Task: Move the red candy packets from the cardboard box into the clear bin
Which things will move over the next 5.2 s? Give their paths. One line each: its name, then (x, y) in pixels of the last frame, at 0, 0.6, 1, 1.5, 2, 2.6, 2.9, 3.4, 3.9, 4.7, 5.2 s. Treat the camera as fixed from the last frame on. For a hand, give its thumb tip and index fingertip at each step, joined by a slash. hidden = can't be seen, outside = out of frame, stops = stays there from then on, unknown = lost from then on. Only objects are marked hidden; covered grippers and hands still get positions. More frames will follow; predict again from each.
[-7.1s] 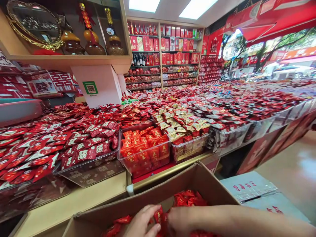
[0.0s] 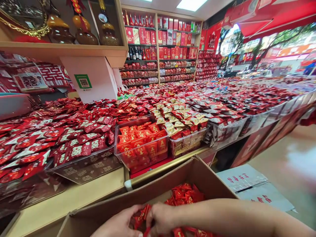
red candy packet: (141, 217) (146, 195) (143, 196) (142, 196) (143, 196) (143, 197) stops
red candy packet: hidden hidden hidden hidden hidden hidden hidden hidden hidden (148, 135) (150, 141)
left hand: outside/(145, 211) (147, 200)/(147, 180) (144, 198)/(143, 183) (143, 199)/(142, 185) (143, 200)/(142, 185) (144, 201)/(143, 187) (143, 202)/(144, 187) stops

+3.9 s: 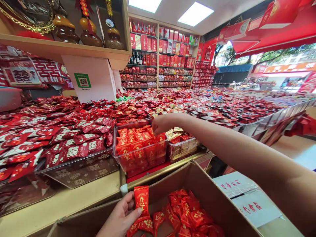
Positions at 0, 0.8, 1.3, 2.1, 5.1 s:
red candy packet: hidden (149, 137) (150, 144) (150, 145) hidden
right hand: (156, 135)/(156, 135) (154, 130)/(150, 131) (156, 135)/(154, 136) (153, 140)/(152, 137) (145, 130)/(144, 129)

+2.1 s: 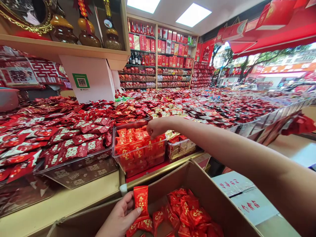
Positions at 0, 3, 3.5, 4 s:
right hand: (152, 139)/(152, 137) (144, 130)/(144, 129) (140, 195)/(137, 199) (154, 230)/(154, 223)

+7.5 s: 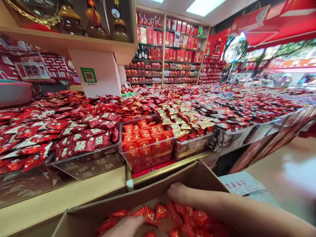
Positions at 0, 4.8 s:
right hand: (176, 202)/(172, 202) (141, 129)/(142, 125)

